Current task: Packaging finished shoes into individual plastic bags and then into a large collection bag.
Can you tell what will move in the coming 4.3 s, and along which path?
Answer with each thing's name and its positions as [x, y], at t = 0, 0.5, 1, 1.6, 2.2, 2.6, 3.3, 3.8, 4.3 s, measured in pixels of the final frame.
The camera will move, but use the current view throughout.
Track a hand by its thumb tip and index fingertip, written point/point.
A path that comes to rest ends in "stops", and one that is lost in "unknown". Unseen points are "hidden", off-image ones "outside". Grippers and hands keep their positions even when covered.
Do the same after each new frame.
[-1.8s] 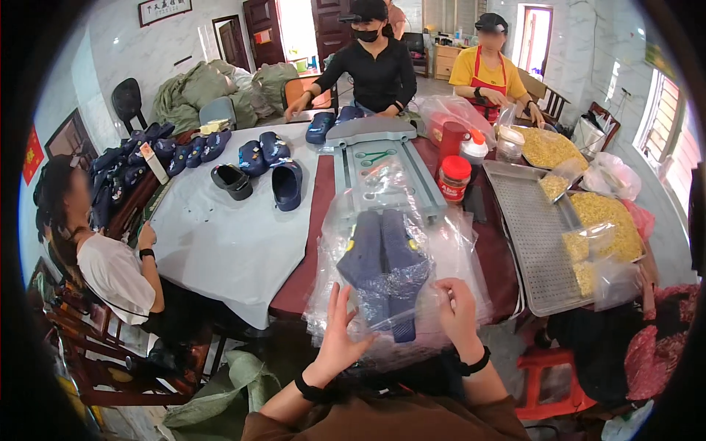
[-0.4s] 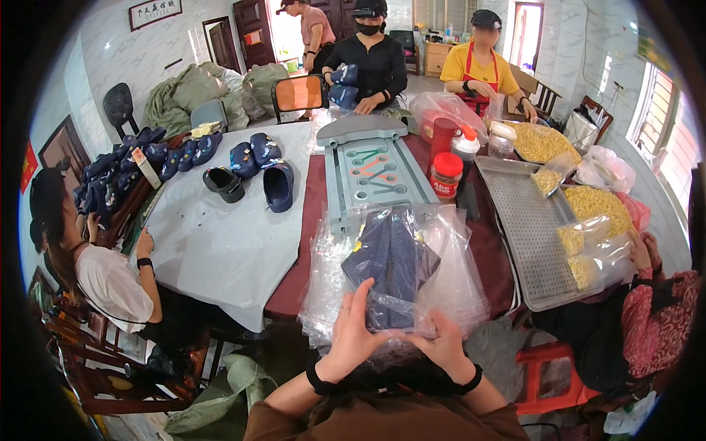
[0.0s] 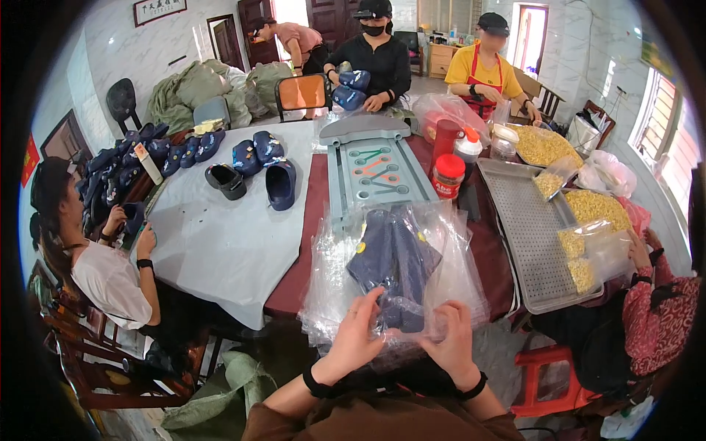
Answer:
pair of navy clogs in clear plastic bag: [394, 265] [394, 262] [393, 259] [394, 262] [397, 264] [410, 259] [401, 261] stops
left hand: [393, 333]/[380, 290] [367, 343]/[369, 309] [364, 345]/[351, 305] [367, 338]/[357, 294] [366, 326]/[358, 294] [334, 338]/[347, 327] [370, 340]/[380, 317] [382, 333]/[376, 287] [389, 332]/[395, 300]
right hand: [417, 335]/[436, 315] [392, 322]/[412, 296] [405, 325]/[426, 295] [441, 322]/[442, 307] [409, 337]/[431, 310] [438, 318]/[457, 313] [442, 347]/[441, 329] [423, 336]/[437, 304] [437, 332]/[451, 300]

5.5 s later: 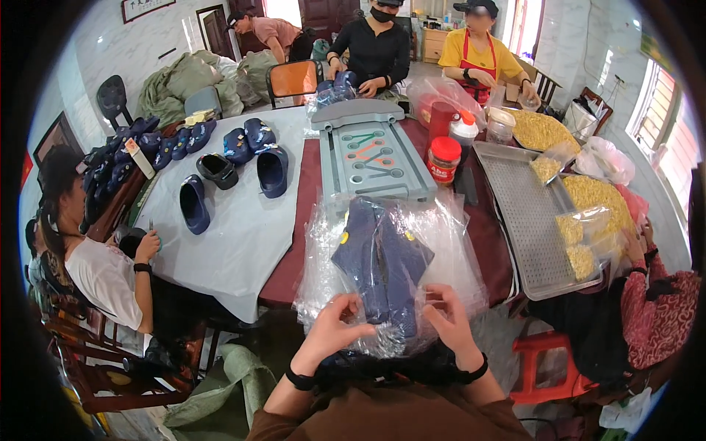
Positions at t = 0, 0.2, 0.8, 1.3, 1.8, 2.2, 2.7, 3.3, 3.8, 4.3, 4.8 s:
pair of navy clogs in clear plastic bag: [383, 261] [382, 262] [384, 259] [386, 258] [380, 264] [368, 253] [358, 268] [183, 340] [178, 429] [217, 424] hidden
left hand: [372, 329]/[356, 303] [349, 310]/[330, 278] [386, 342]/[371, 300] [358, 342]/[355, 308] [378, 312]/[341, 273] [387, 316]/[356, 275] [336, 307]/[347, 283] [184, 376]/[148, 335] outside/[142, 424] [214, 427]/[198, 417] [254, 388]/[263, 393]
right hand: [420, 315]/[426, 290] [412, 344]/[431, 285] [398, 316]/[419, 276] [399, 319]/[429, 273] [394, 326]/[419, 281] [377, 348]/[375, 298] [423, 322]/[420, 294] [421, 308]/[422, 284] stops

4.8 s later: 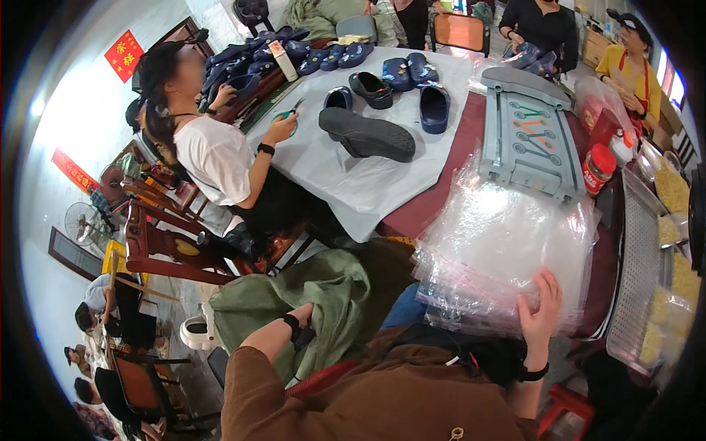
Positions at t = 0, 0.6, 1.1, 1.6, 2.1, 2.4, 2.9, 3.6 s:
black clog with pink and white charms: [366, 133] [366, 133] [366, 133] [366, 133] [384, 120] [382, 116] [405, 130] [425, 149]
left hand: [321, 303]/[326, 311] [333, 310]/[332, 315] [313, 324]/[309, 323] [369, 217]/[364, 195] [381, 141]/[354, 133] [383, 137]/[350, 120] [409, 130]/[403, 138] [422, 137]/[427, 140]

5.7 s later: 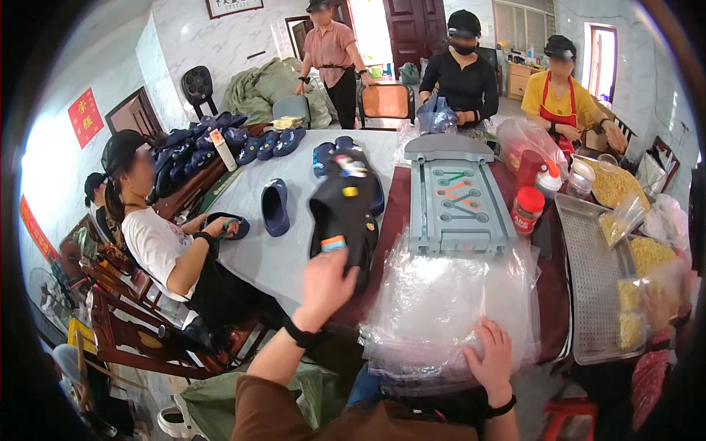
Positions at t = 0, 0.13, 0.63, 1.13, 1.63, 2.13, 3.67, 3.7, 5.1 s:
black clog with yellow and white charms: [344, 209] [389, 223] [346, 225] [310, 239] [313, 233] [374, 229] [442, 297] [441, 297] [459, 300]
black clog with pink and white charms: [357, 262] [357, 262] [357, 262] [357, 262] [344, 255] [452, 290] [491, 298] [489, 298] [498, 308]
left hand: [353, 269]/[344, 254] [397, 284]/[392, 266] [359, 280]/[352, 261] [333, 267]/[322, 260] [340, 266]/[324, 265] [394, 291]/[373, 282] [409, 319]/[430, 312] [409, 321]/[429, 315] [453, 347]/[457, 324]
right hand: [466, 351]/[477, 330] [466, 349]/[477, 330] [466, 350]/[476, 329] [467, 349]/[477, 330] [466, 348]/[477, 329] [465, 349]/[477, 328] [497, 326]/[487, 321] [496, 326]/[486, 321] [467, 352]/[484, 325]

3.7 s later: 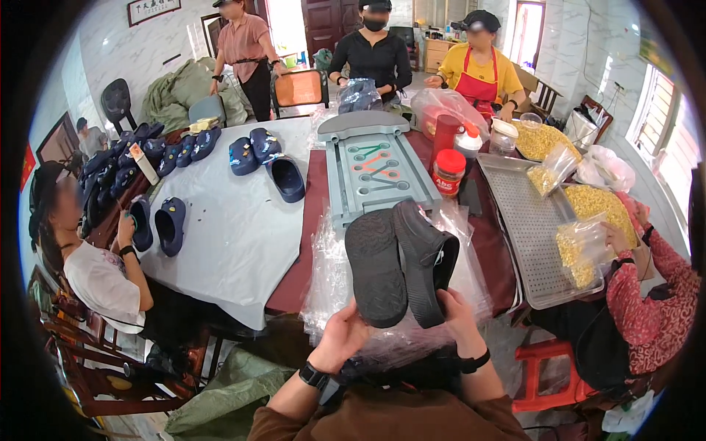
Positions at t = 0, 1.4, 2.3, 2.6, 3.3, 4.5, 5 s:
black clog with yellow and white charms: [375, 268] [388, 266] [394, 265] [395, 266] [419, 271] [484, 265] [483, 265]
black clog with pink and white charms: [426, 261] [435, 267] [438, 263] [437, 260] [460, 249] [516, 258] [517, 258]
clear plastic bag: hidden hidden hidden hidden [355, 271] [355, 271] [388, 273]
left hand: [352, 299]/[371, 290] [402, 316]/[401, 293] [406, 314]/[406, 303] [413, 319]/[406, 300] [379, 325]/[378, 292] [390, 316]/[405, 300] [394, 317]/[408, 302]
right hand: [442, 288]/[431, 286] [417, 319]/[428, 289] [406, 327]/[463, 274] [414, 319]/[462, 270] [457, 312]/[492, 268] [509, 316]/[530, 285] [509, 314]/[530, 285]

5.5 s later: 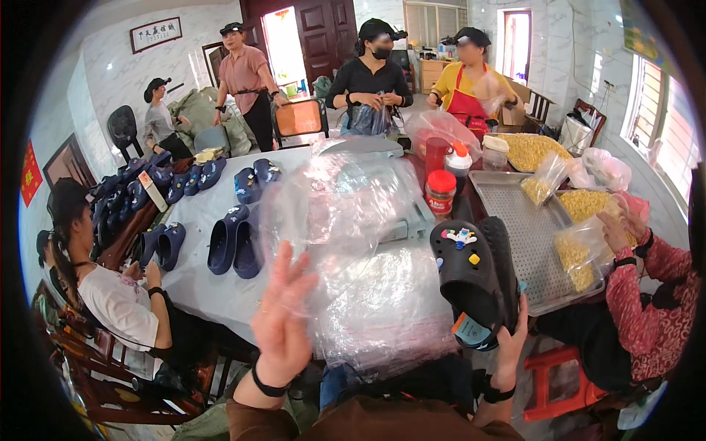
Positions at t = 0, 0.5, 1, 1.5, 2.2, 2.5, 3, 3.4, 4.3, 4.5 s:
black clog with yellow and white charms: [468, 278] [468, 278] [415, 312] [423, 304] [427, 302] [429, 303] [403, 362] [417, 343] [414, 346] [423, 332]
black clog with pink and white charms: [501, 268] [505, 261] [451, 271] [459, 280] [462, 278] [458, 272] [422, 315] [442, 300] [434, 292] [443, 286]
clear plastic bag: [336, 215] [373, 264] [375, 242] [361, 257] [361, 257] [365, 252] [357, 244] [349, 251] [360, 258] [358, 262]
left hand: [298, 302]/[314, 280] [404, 309]/[411, 291] [402, 327]/[409, 295] [381, 335]/[381, 291] [377, 324]/[379, 310] [384, 316]/[384, 312] [365, 290]/[372, 286] [366, 301]/[371, 296] [380, 315]/[393, 304] [366, 303]/[376, 303]
right hand: [499, 326]/[521, 292] [505, 331]/[529, 291] [482, 352]/[495, 294] [468, 343]/[493, 294] [475, 340]/[495, 294] [486, 344]/[496, 294] [481, 370]/[468, 316] [488, 362]/[484, 306] [493, 354]/[478, 304] [497, 351]/[487, 301]

